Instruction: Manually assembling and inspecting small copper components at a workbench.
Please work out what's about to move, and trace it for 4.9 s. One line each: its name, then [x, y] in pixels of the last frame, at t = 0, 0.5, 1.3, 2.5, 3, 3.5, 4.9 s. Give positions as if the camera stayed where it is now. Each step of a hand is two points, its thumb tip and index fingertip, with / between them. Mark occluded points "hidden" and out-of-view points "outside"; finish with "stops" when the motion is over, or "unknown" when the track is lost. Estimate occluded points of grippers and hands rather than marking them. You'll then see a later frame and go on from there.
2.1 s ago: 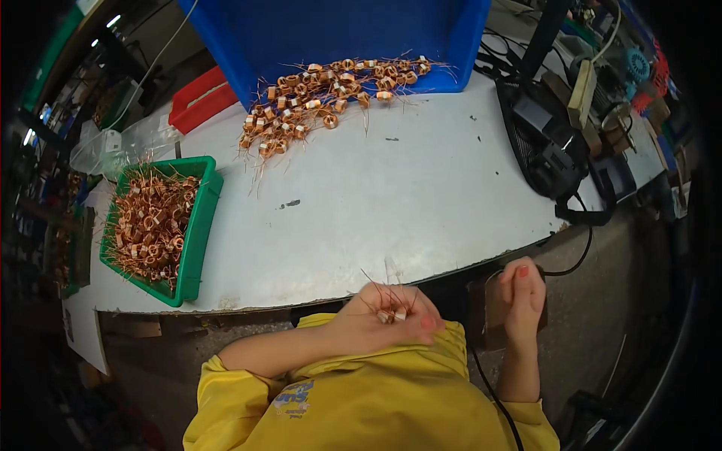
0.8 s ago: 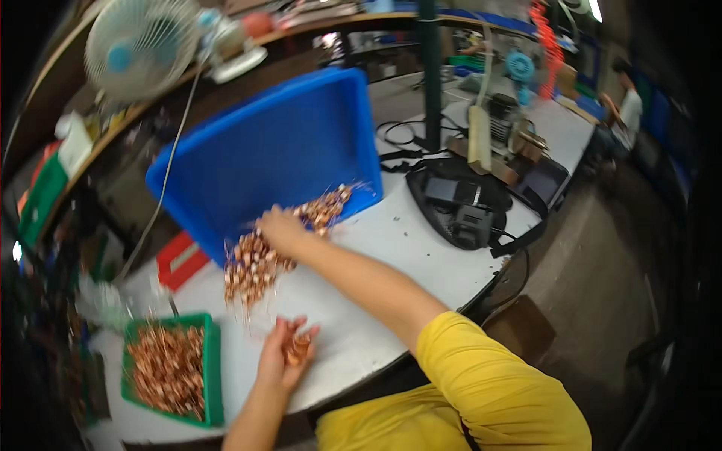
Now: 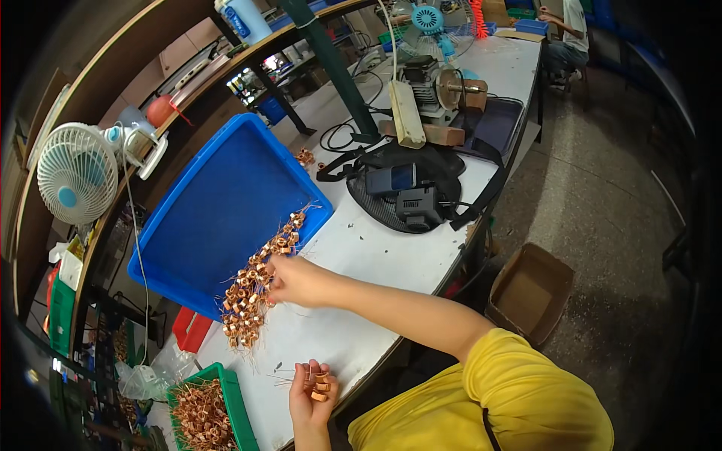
bunch of copper wire coils: [319, 388] [340, 394] [332, 402] [342, 408] [352, 405] [361, 404] [346, 424]
copper coil with white band: hidden [339, 363] [330, 375] [352, 400] [366, 389] [372, 394] [360, 417]
left hand: [296, 365]/[304, 373] [315, 372]/[330, 362] [319, 385]/[320, 374] [358, 410]/[350, 391] [364, 397]/[361, 381] [375, 405]/[370, 388] [356, 429]/[345, 418]
right hand: [275, 293]/[274, 275] [335, 372]/[333, 356] [353, 367]/[353, 368] [363, 411]/[337, 358] [385, 407]/[351, 354] [378, 418]/[349, 351] [465, 284]/[467, 297]

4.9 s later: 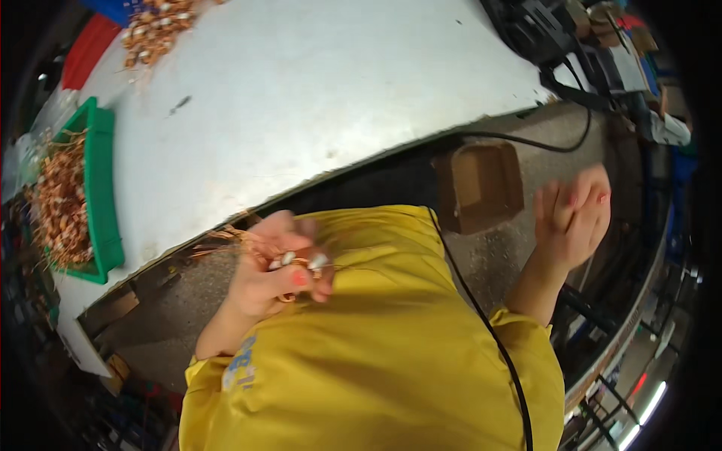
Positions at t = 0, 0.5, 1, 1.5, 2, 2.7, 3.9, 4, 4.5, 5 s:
bunch of copper wire coils: [288, 271] [204, 136] [254, 124] [366, 156] [343, 154] hidden hidden hidden hidden hidden
copper coil with white band: [317, 263] [213, 85] [251, 72] [368, 123] [360, 128] hidden hidden hidden hidden hidden
left hand: [304, 285]/[289, 257] [197, 82]/[206, 73] [250, 83]/[256, 80] [368, 115]/[377, 110] [349, 112]/[354, 108] [244, 111]/[242, 109] [152, 61]/[154, 60] [154, 61]/[156, 60] [159, 62]/[158, 58] [160, 60]/[163, 57]
right hand: [596, 188]/[581, 198] [493, 143]/[477, 164] [478, 139]/[460, 162] [354, 165]/[358, 148] [364, 188]/[361, 173] [382, 169]/[380, 174] [377, 199]/[373, 199] [383, 199]/[379, 198] [371, 202]/[369, 203] [373, 198]/[372, 195]

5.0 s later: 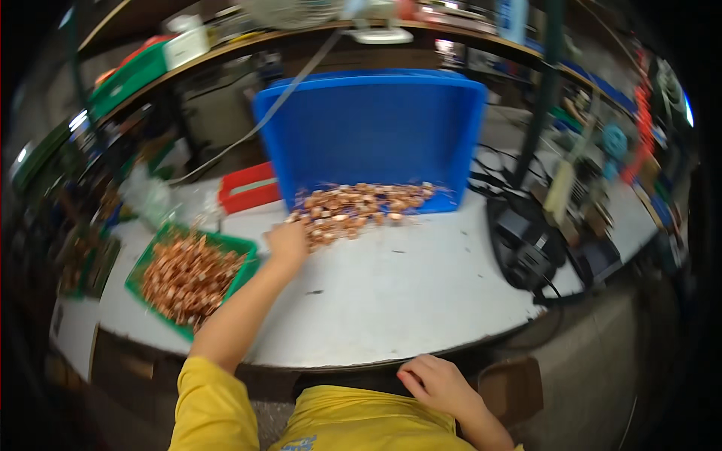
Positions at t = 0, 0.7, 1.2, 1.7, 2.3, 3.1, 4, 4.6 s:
copper coil with white band: hidden hidden hidden hidden [365, 322] [391, 375] [418, 376] [417, 378]
left hand: [298, 241]/[299, 239] [295, 256]/[284, 245] [294, 286]/[283, 278] [277, 291]/[269, 284] [353, 316]/[358, 305] [381, 386]/[402, 361] [409, 381]/[413, 365] [409, 385]/[412, 372]
right hand: [411, 372]/[411, 370] [410, 376]/[411, 375] [412, 379]/[413, 378] [406, 380]/[408, 379] [418, 370]/[414, 370] [388, 394]/[410, 333] [404, 409]/[421, 337] [418, 401]/[435, 329]

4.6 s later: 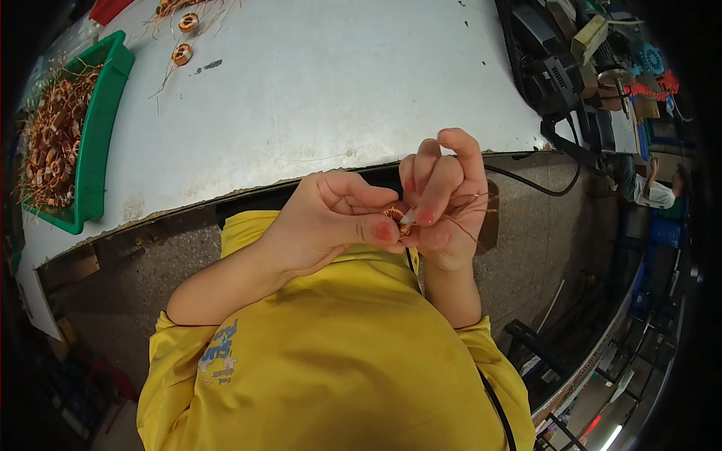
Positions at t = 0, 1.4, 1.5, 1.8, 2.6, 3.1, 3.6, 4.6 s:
copper coil with white band: [399, 220] [296, 232] [292, 233] hidden hidden hidden [348, 241] hidden
copper coil with white band: [182, 54] [182, 54] [182, 54] [182, 54] [261, 95] [353, 154] [367, 212] [397, 222]
left hand: [381, 229]/[386, 202] [329, 280]/[330, 233] [333, 272]/[333, 241] [185, 67]/[192, 81] [113, 23]/[108, 12] [329, 169]/[352, 120] [355, 217]/[383, 183] [396, 234]/[407, 201]
right hand: [404, 272]/[437, 127] [546, 200]/[523, 210] [535, 189]/[513, 200] [478, 166]/[456, 187] [440, 186]/[423, 192] [399, 229]/[430, 176] [368, 269]/[424, 141] [395, 279]/[444, 149]

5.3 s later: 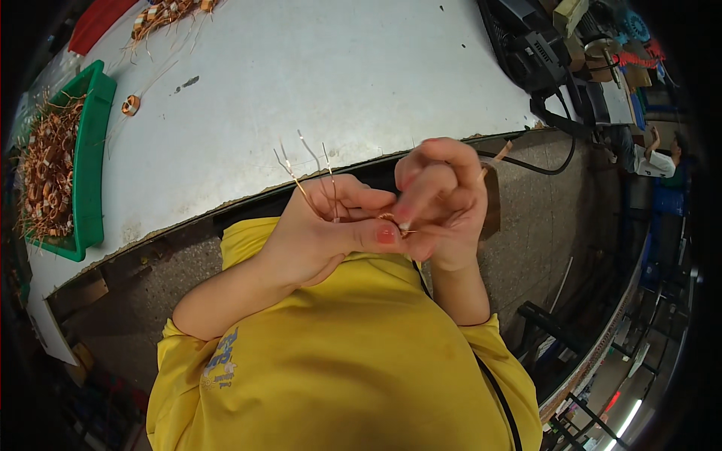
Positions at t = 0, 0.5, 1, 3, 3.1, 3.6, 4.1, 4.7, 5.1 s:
copper coil with white band: hidden [349, 252] [296, 256] [107, 101] [142, 121] [293, 198] [330, 229] [343, 250] [348, 245]
copper coil with white band: [394, 224] [386, 257] [324, 265] hidden hidden hidden hidden hidden hidden
copper coil with white band: [131, 105] [131, 105] [131, 105] [114, 47] [145, 57] [323, 124] [365, 192] [378, 226] [388, 226]
left hand: [387, 240]/[385, 215] [388, 276]/[381, 250] [336, 291]/[330, 250] [130, 53]/[137, 44] [147, 54]/[164, 41] [295, 133]/[324, 105] [341, 190]/[363, 157] [349, 250]/[384, 185] [358, 244]/[374, 190]
right hand: [397, 258]/[423, 138] [395, 223]/[363, 220] [574, 186]/[571, 166] [430, 166]/[416, 178] [428, 171]/[415, 183] [426, 193]/[413, 186] [365, 232]/[394, 129] [383, 292]/[411, 122] [391, 286]/[413, 145]

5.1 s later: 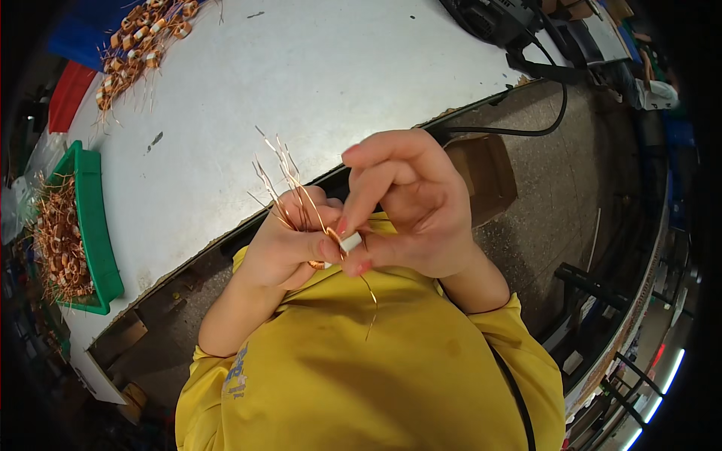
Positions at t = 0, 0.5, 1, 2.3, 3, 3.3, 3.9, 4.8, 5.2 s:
copper coil with white band: [320, 263] [324, 258] [338, 259] [257, 324] [173, 191] [196, 182] hidden hidden [159, 170]
copper coil with white band: [346, 240] [356, 220] [367, 229] [250, 279] hidden hidden hidden hidden hidden
left hand: [331, 259]/[337, 201] [351, 229]/[354, 200] [361, 244]/[362, 212] [245, 279]/[239, 252] [206, 161]/[210, 182] [214, 152]/[209, 160] [150, 15]/[147, 31] [126, 33]/[127, 33] [132, 104]/[143, 85]
right hand: [363, 300]/[346, 152] [375, 280]/[369, 151] [390, 286]/[383, 157] [561, 175]/[560, 177] [523, 143]/[503, 165] [512, 144]/[491, 165] [487, 140]/[473, 159] [455, 141]/[444, 154] [428, 152]/[416, 170]

